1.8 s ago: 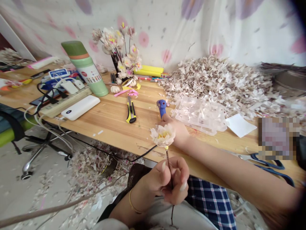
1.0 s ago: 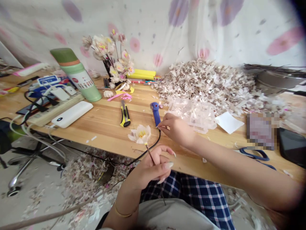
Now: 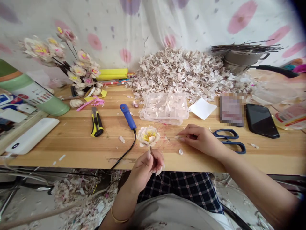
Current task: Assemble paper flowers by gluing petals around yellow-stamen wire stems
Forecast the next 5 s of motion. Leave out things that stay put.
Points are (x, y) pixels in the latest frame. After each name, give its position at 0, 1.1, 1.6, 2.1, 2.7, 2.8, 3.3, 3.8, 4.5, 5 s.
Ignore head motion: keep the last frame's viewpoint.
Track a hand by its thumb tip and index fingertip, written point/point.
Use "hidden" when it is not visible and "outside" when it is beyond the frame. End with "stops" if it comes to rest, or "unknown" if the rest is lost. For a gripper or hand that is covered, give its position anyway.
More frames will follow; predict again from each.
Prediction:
pale flower with yellow center on brown stem: (149, 141) (168, 167) (166, 170) (164, 172) (169, 173) (170, 173) (173, 174) (164, 148) (148, 121) (147, 121)
blue hot glue gun: (128, 116) (128, 116) (128, 116) (126, 116) (124, 113) (127, 109) (191, 106) (200, 108) (187, 128) (176, 133)
left hand: (151, 154)/(162, 168) (161, 170)/(164, 182) unknown
right hand: (182, 138)/(177, 136) (186, 138)/(180, 136) (130, 136)/(135, 128) (126, 125)/(130, 125) (121, 120)/(127, 121) (123, 116)/(129, 117) (177, 114)/(177, 111) (185, 116)/(184, 112) (171, 134)/(178, 137) (166, 140)/(174, 145)

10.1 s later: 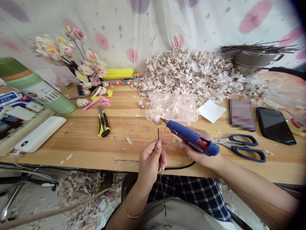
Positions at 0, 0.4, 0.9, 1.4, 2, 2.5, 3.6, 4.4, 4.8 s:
pale flower with yellow center on brown stem: (157, 123) (157, 123) (149, 125) (112, 132) (121, 128) (156, 126) (165, 124) stops
blue hot glue gun: (191, 137) (190, 139) (194, 132) (130, 117) (127, 124) stops
small translucent petal: hidden hidden hidden hidden (185, 141) (185, 141) hidden (200, 153) (200, 152)
left hand: (161, 141)/(166, 145) (161, 141)/(166, 145) (153, 144)/(158, 148) (121, 157)/(130, 157) (128, 149)/(135, 151) (161, 145)/(164, 150) (170, 141)/(172, 147) stops
right hand: (178, 143)/(186, 147) (177, 144)/(181, 146) (176, 138)/(183, 141) (122, 127)/(128, 123) (173, 126)/(170, 128) (185, 142)/(190, 142) (188, 140)/(189, 142) (205, 154)/(200, 156) (204, 152)/(199, 154)

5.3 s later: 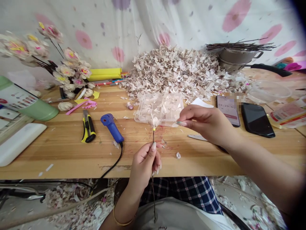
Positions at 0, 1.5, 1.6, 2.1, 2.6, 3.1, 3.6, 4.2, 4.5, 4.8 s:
pale flower with yellow center on brown stem: (154, 126) (155, 126) (155, 126) (155, 127) (156, 128) (156, 128) (157, 128) (157, 130) (154, 135) (160, 147)
small translucent petal: (175, 124) (161, 114) (163, 115) (158, 125) (160, 124) (160, 124) (159, 124) hidden hidden hidden
left hand: (158, 143)/(161, 148) (157, 145)/(162, 149) (156, 144)/(162, 150) (156, 144)/(162, 150) (156, 145)/(163, 150) (157, 144)/(163, 151) (157, 145)/(163, 151) (154, 148)/(156, 152) (153, 154)/(154, 162) (154, 164)/(156, 175)
right hand: (177, 123)/(178, 125) (169, 112)/(165, 113) (172, 115)/(166, 116) (171, 129)/(160, 128) (171, 126)/(161, 124) (170, 127)/(163, 125) (169, 129)/(161, 126) (192, 126)/(185, 122) unknown

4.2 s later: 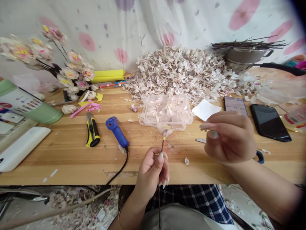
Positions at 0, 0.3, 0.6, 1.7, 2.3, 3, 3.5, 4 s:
pale flower with yellow center on brown stem: (164, 134) (162, 140) (170, 155) (209, 212) outside hidden hidden (262, 41)
left hand: (163, 154)/(164, 158) (162, 162)/(163, 169) (165, 173)/(166, 184) (194, 207)/(193, 217) (192, 213)/outside unknown

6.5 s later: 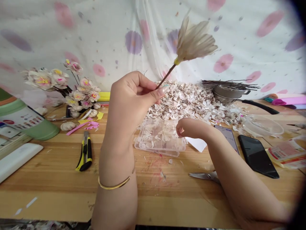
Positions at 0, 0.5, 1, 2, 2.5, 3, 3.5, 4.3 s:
pale flower with yellow center on brown stem: (190, 46) (199, 47) (201, 50) (203, 50) (202, 50) (197, 50) (186, 53) (197, 53)
small white petal: hidden hidden hidden hidden hidden (178, 138) (155, 165) (155, 165)
left hand: (169, 88)/(154, 90) (173, 91)/(158, 91) (170, 92)/(162, 92) (173, 92)/(163, 92) (176, 91)/(162, 92) (170, 92)/(161, 93) (166, 90)/(156, 92) (165, 94)/(162, 92)
right hand: (183, 135)/(180, 137) (181, 144)/(174, 143) (180, 146)/(173, 143) (182, 147)/(175, 144) (184, 145)/(178, 145) (178, 144)/(173, 146) (163, 156)/(153, 160) (182, 135)/(178, 135)

